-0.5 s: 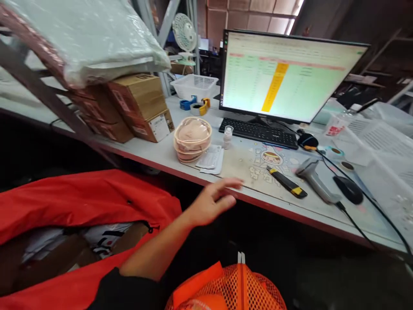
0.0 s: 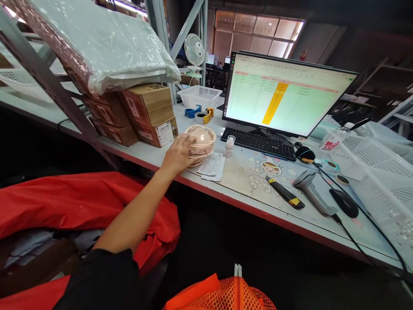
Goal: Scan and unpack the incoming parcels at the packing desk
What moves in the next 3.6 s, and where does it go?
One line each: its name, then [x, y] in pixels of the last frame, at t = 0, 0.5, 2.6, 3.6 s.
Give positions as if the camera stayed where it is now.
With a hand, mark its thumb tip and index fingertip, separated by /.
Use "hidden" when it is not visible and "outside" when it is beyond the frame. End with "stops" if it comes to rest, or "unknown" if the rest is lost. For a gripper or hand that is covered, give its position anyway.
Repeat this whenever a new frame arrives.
clear oval zip pouch with beige trim: [199, 140] [237, 165] [281, 194] [246, 177]
beige adhesive bra: [200, 139] [237, 166] [284, 193] [248, 179]
left hand: [200, 159]/[197, 140] [209, 171]/[215, 159] [259, 217]/[265, 175] [246, 175]/[234, 166]

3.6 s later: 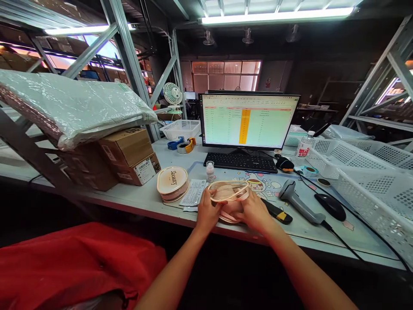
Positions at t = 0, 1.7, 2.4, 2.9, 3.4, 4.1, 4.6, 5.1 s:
clear oval zip pouch with beige trim: [229, 200] [225, 189] stops
beige adhesive bra: [230, 201] [274, 291] [233, 275] [231, 273] [224, 274] [223, 266] [224, 262] [223, 211]
left hand: [225, 199]/[216, 191] [246, 302]/[241, 293] [200, 265]/[224, 254] [186, 245]/[225, 241] [174, 239]/[217, 231] [175, 239]/[219, 227] [177, 233]/[217, 223] [155, 185]/[212, 174]
right hand: [235, 211]/[236, 190] [299, 297]/outside outside outside/[248, 291] outside/[256, 299] outside/[260, 297] outside/[258, 304] unknown

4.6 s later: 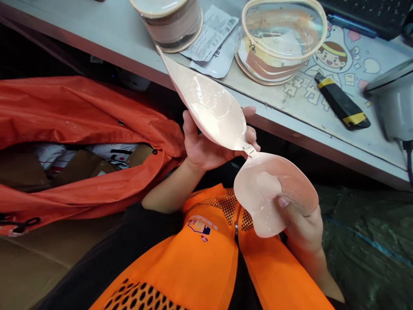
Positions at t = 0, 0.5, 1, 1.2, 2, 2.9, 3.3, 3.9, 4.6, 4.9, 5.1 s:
beige adhesive bra: [250, 151] hidden hidden hidden hidden hidden hidden hidden [301, 178] [311, 152] [322, 138]

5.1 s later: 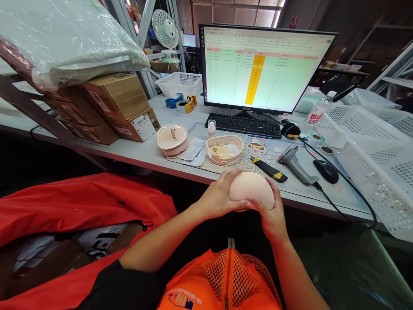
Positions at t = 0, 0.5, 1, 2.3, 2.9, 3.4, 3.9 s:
clear oval zip pouch with beige trim: [225, 150] [229, 150] [232, 153] [232, 161] [230, 164] [232, 202] [226, 213]
beige adhesive bra: [252, 190] [286, 164] [266, 147] [233, 162] [230, 164] [232, 202] [228, 214]
left hand: [252, 207]/[243, 170] [229, 161]/[222, 140] [231, 165]/[222, 146] [226, 161]/[218, 146] [209, 156]/[208, 146] [214, 204]/[212, 185] [210, 206]/[212, 186]
right hand: [254, 198]/[266, 180] [295, 164]/[308, 155] [272, 145]/[280, 137] [243, 163]/[242, 156] [246, 181]/[245, 163] [245, 205]/[253, 187] [243, 237]/[246, 202]

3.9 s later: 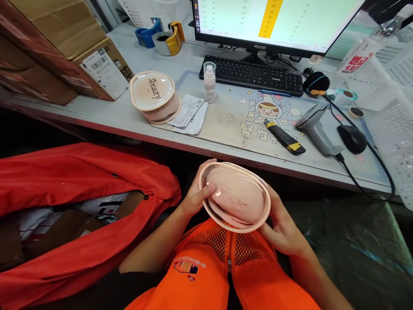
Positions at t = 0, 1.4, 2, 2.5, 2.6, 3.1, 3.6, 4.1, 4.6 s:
clear oval zip pouch with beige trim: [234, 196] [247, 199] [242, 225] [235, 225] [235, 225] [213, 174] [227, 150] [248, 124] [253, 120]
beige adhesive bra: [236, 195] [244, 197] [239, 223] [233, 224] [234, 224] [214, 174] [228, 149] [247, 125] [251, 122]
left hand: [213, 186]/[213, 160] [225, 194]/[224, 163] [234, 204]/[241, 183] [228, 202]/[235, 184] [230, 203]/[236, 185] [194, 166]/[190, 160] [196, 155]/[189, 146] [232, 123]/[223, 115] [237, 122]/[227, 118]
right hand: [252, 218]/[259, 182] [262, 215]/[276, 203] [254, 193]/[248, 197] [252, 203]/[249, 204] [251, 203]/[252, 207] [237, 198]/[236, 203] [230, 186]/[222, 183] [263, 158]/[255, 160] [256, 151]/[250, 153]

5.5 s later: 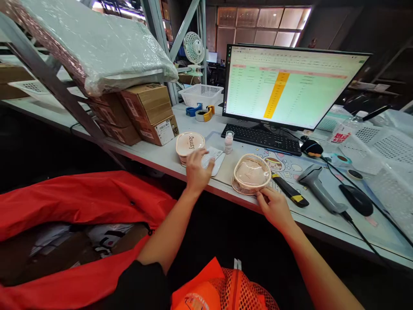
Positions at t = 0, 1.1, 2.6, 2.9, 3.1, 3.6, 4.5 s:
clear oval zip pouch with beige trim: [190, 146] [190, 149] [178, 139] [174, 141] [177, 144] stops
black computer mouse: [356, 200] [356, 200] [354, 197] [352, 195] [350, 195] stops
left hand: [215, 159]/[211, 152] [159, 158]/[178, 151] [167, 141]/[174, 148] [171, 147]/[161, 148] [181, 146]/[176, 140] [226, 122]/[226, 124] [230, 136]/[231, 134]
right hand: [258, 192]/[253, 194] [253, 198]/[252, 196] [359, 196]/[364, 189] [342, 198]/[350, 192] [342, 199]/[350, 192] [342, 198]/[347, 189] [345, 200]/[348, 191]

